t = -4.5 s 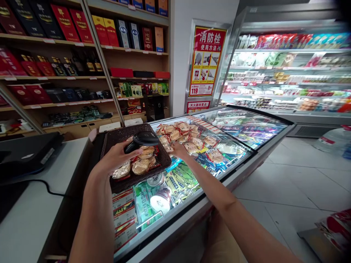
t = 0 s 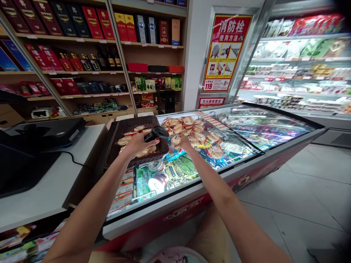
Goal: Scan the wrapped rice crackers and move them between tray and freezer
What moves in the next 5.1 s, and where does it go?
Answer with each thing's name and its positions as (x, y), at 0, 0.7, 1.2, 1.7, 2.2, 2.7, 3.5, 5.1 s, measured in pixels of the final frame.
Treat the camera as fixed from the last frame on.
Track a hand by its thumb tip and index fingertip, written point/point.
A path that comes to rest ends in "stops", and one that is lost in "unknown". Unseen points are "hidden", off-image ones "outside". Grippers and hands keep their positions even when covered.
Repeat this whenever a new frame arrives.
black handheld barcode scanner: (158, 133) (157, 133) (103, 145) (146, 136) (168, 135) (145, 132) (115, 147) (149, 130)
wrapped rice cracker: (176, 141) (175, 135) (124, 150) hidden hidden hidden hidden hidden
wrapped rice cracker: hidden hidden (182, 148) (186, 145) (192, 142) (166, 134) (134, 144) hidden
left hand: (160, 141)/(156, 139) (159, 143)/(153, 138) (106, 154)/(101, 153) (146, 146)/(141, 140) (169, 143)/(162, 142) (145, 143)/(141, 139) (114, 159)/(112, 153) (150, 140)/(146, 135)
right hand: (174, 148)/(180, 135) (176, 127)/(180, 126) (131, 141)/(135, 138) (182, 136)/(186, 133) (187, 144)/(196, 136) (163, 143)/(171, 129) (137, 154)/(140, 137) unknown

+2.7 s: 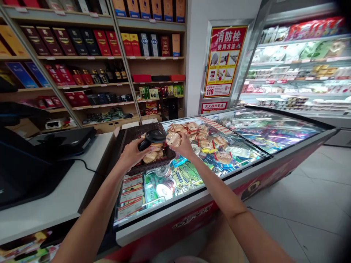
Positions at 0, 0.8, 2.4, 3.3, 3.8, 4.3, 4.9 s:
black handheld barcode scanner: (154, 137) (127, 152) (157, 136) (148, 133) (130, 139) (143, 138) (167, 136)
wrapped rice cracker: (173, 139) (145, 150) hidden hidden hidden hidden hidden
wrapped rice cracker: hidden hidden hidden (164, 126) (152, 141) hidden hidden
left hand: (155, 148)/(150, 144) (127, 163)/(124, 159) (159, 145)/(154, 141) (149, 142)/(144, 142) (133, 148)/(128, 148) (145, 148)/(140, 147) (168, 144)/(162, 142)
right hand: (171, 147)/(177, 134) (146, 159)/(148, 143) unknown

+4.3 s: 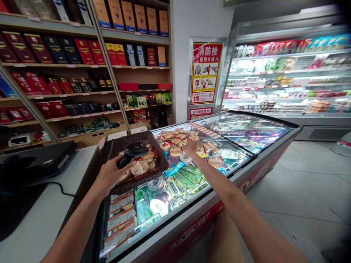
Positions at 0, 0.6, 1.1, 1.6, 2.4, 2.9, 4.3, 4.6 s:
black handheld barcode scanner: (134, 151) (159, 147) (133, 157) (142, 154) (164, 153) (139, 163) (169, 155) (163, 161)
wrapped rice cracker: (184, 143) (188, 144) (148, 151) hidden hidden hidden hidden hidden
wrapped rice cracker: hidden hidden hidden (189, 151) (193, 160) (161, 160) hidden hidden
wrapped rice cracker: hidden hidden hidden hidden hidden hidden (207, 152) (196, 153)
left hand: (136, 163)/(131, 162) (161, 156)/(154, 154) (134, 170)/(129, 164) (146, 166)/(139, 164) (166, 165)/(159, 162) (142, 176)/(136, 168) (173, 165)/(164, 163) (167, 171)/(158, 169)

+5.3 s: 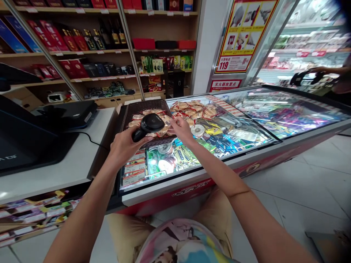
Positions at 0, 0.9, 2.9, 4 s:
black handheld barcode scanner: (150, 124) (125, 130) (120, 139) (130, 125)
wrapped rice cracker: (166, 123) (149, 120) hidden hidden
wrapped rice cracker: hidden hidden (184, 108) (153, 123)
left hand: (153, 137)/(144, 130) (128, 142)/(123, 143) (124, 151)/(117, 151) (133, 137)/(125, 139)
right hand: (167, 118)/(173, 124) (150, 117)/(154, 119) (178, 107)/(183, 102) (154, 117)/(154, 109)

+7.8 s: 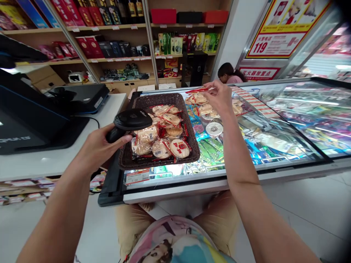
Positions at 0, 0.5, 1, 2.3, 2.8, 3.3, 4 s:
black handheld barcode scanner: (131, 121) (122, 116) (123, 114) (124, 120) (125, 121) (128, 124) (140, 123)
wrapped rice cracker: (199, 92) (162, 99) (157, 106) (170, 120) (170, 120) (170, 120) hidden
wrapped rice cracker: hidden hidden hidden (194, 117) (197, 118) (198, 118) (172, 120)
left hand: (129, 138)/(123, 135) (126, 132)/(121, 130) (125, 131)/(121, 130) (128, 135)/(121, 134) (128, 139)/(121, 137) (129, 142)/(123, 139) (142, 142)/(135, 135)
right hand: (202, 90)/(202, 85) (169, 120)/(163, 121) (161, 122)/(153, 122) unknown

